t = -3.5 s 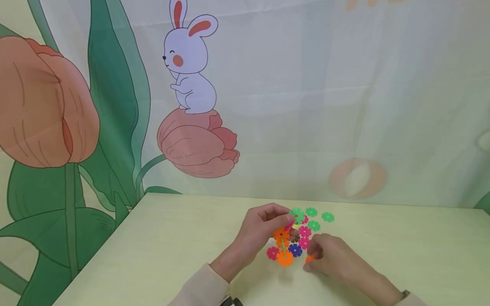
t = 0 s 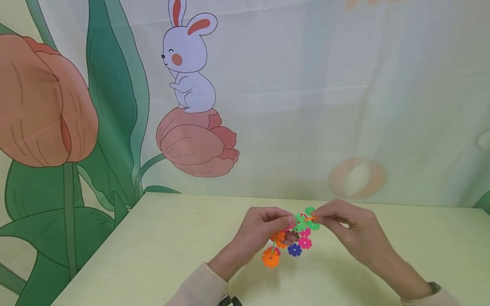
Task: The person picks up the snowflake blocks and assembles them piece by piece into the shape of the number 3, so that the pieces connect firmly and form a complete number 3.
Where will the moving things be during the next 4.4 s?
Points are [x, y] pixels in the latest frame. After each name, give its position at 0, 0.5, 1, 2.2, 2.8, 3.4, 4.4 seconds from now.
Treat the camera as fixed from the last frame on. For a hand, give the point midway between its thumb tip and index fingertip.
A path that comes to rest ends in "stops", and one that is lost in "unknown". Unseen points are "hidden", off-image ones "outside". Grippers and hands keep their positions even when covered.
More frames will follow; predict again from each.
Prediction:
chain of connected snowflake blocks: [283, 236] [283, 237] [281, 234] [294, 246] [282, 239] stops
orange snowflake block: [312, 218] [311, 220] [312, 216] [308, 222] [292, 210] [292, 209] [295, 212]
pink snowflake block: [305, 243] [305, 243] [305, 243] [305, 243] [305, 243] [303, 247] [309, 204]
left hand: [292, 216] [292, 217] [290, 212] [296, 218] [291, 208] stops
right hand: [308, 217] [310, 218] [311, 216] [304, 220] [299, 205] [298, 240] [310, 201]

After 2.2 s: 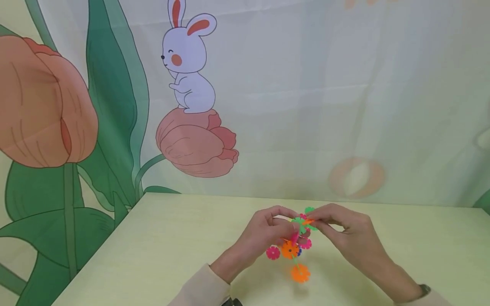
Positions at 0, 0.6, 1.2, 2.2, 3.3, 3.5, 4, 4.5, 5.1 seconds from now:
chain of connected snowflake blocks: [293, 246] [282, 239] [282, 237] [283, 237] [282, 241] [282, 241] [285, 243] [275, 248] [282, 249]
orange snowflake block: [308, 222] [292, 210] [292, 209] [295, 212] [293, 217] [294, 218] [292, 223] [279, 221] [287, 225]
pink snowflake block: [305, 244] [305, 244] [303, 247] [309, 204] [303, 211] [302, 212] [298, 212] [287, 212] [294, 216]
left hand: [296, 218] [291, 208] [290, 206] [292, 209] [291, 213] [292, 215] [294, 212] [285, 208] [288, 209]
right hand: [303, 220] [298, 205] [298, 240] [310, 201] [304, 210] [303, 209] [298, 208] [298, 213] [287, 245]

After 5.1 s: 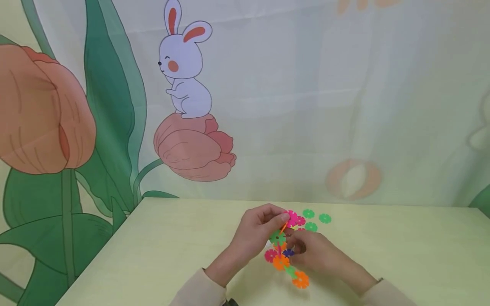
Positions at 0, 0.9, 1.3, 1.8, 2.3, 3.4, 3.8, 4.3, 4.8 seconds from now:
orange snowflake block: [284, 228] [284, 226] [284, 226] [287, 231] [284, 236] [277, 236] stops
pink snowflake block: [291, 218] [287, 216] [288, 216] [290, 220] [285, 217] [279, 221] stops
blue snowflake block: [289, 252] [301, 209] [299, 211] [298, 216] [296, 216] [290, 214] stops
pink snowflake block: [301, 233] [301, 233] [301, 233] [301, 233] [301, 233] [301, 233] [301, 234] [301, 222] [300, 207]
right hand: [285, 248] [301, 208] [300, 209] [300, 212] [294, 212] [299, 222] [297, 229] [300, 215] [301, 203]

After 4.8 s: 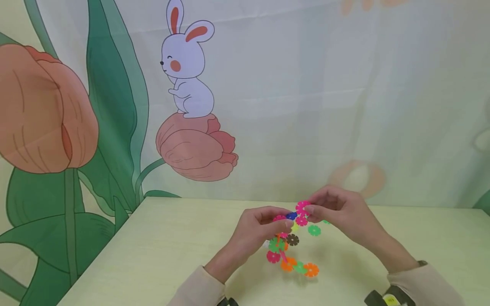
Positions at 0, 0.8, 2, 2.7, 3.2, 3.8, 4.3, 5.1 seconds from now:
chain of connected snowflake blocks: [283, 254] [281, 255] [280, 258] [267, 262] [266, 266] [263, 270] stops
orange snowflake block: [279, 237] [277, 239] [276, 251] [264, 251] [262, 255] stops
pink snowflake block: [280, 222] [279, 222] [273, 242] [261, 240] [260, 244] stops
blue snowflake block: [291, 216] [291, 217] [280, 231] [269, 231] [267, 234] stops
pink snowflake block: [303, 208] [300, 211] [284, 220] [274, 223] [272, 226] stops
pink snowflake block: [302, 220] [302, 220] [302, 220] [302, 220] [302, 220] [302, 220] [278, 232] [280, 231]
left hand: [288, 213] [288, 214] [278, 216] [269, 218] [267, 221] stops
right hand: [303, 204] [299, 207] [285, 213] [283, 218] [286, 212] [280, 219] [277, 225] [279, 227]

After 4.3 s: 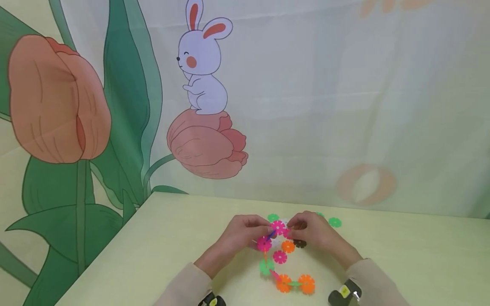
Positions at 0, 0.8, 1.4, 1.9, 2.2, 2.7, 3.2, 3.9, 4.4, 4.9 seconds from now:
chain of connected snowflake blocks: [268, 268] [269, 269] [269, 267] [268, 266] [272, 265] [274, 266] [276, 269] [281, 274] stops
orange snowflake block: [266, 256] [267, 257] [267, 255] [266, 254] [269, 254] [271, 255] [273, 258] [275, 264] stops
pink snowflake block: [264, 244] [266, 244] [265, 242] [265, 242] [268, 241] [269, 242] [270, 245] [269, 253] stops
pink snowflake block: [288, 233] [290, 232] [290, 218] [293, 221] [292, 221] [291, 221] [292, 223] [283, 223] stops
brown snowflake block: [300, 242] [300, 242] [300, 242] [300, 242] [300, 242] [300, 242] [300, 242] [300, 242] [298, 243] [299, 218]
right hand: [284, 226] [286, 227] [288, 215] [292, 218] [291, 219] [289, 219] [287, 220] [289, 220] [296, 238] [295, 216]

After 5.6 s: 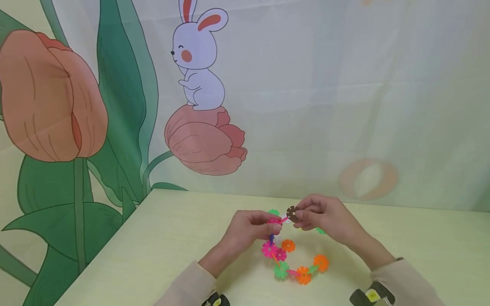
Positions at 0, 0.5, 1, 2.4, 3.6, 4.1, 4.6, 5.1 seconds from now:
orange snowflake block: [276, 261] [277, 262] [277, 264] [281, 270] [280, 271] [280, 271] [281, 269] [285, 265]
pink snowflake block: [269, 250] [270, 252] [270, 253] [272, 262] [272, 262] [272, 262] [272, 261] [277, 259]
blue snowflake block: [271, 240] [272, 241] [273, 243] [270, 250] [270, 250] [270, 250] [271, 249] [274, 246]
pink snowflake block: [274, 226] [275, 228] [275, 230] [268, 237] [267, 238] [268, 239] [269, 237] [271, 234]
brown snowflake block: [293, 213] [291, 218] [290, 219] [280, 220] [280, 221] [280, 221] [281, 219] [278, 213]
green snowflake block: [321, 230] hidden hidden [321, 228] [307, 209] [295, 207] [294, 208] [281, 223]
right hand: [292, 209] [290, 213] [290, 215] [316, 222] [304, 203] [294, 203] [293, 204] [282, 218]

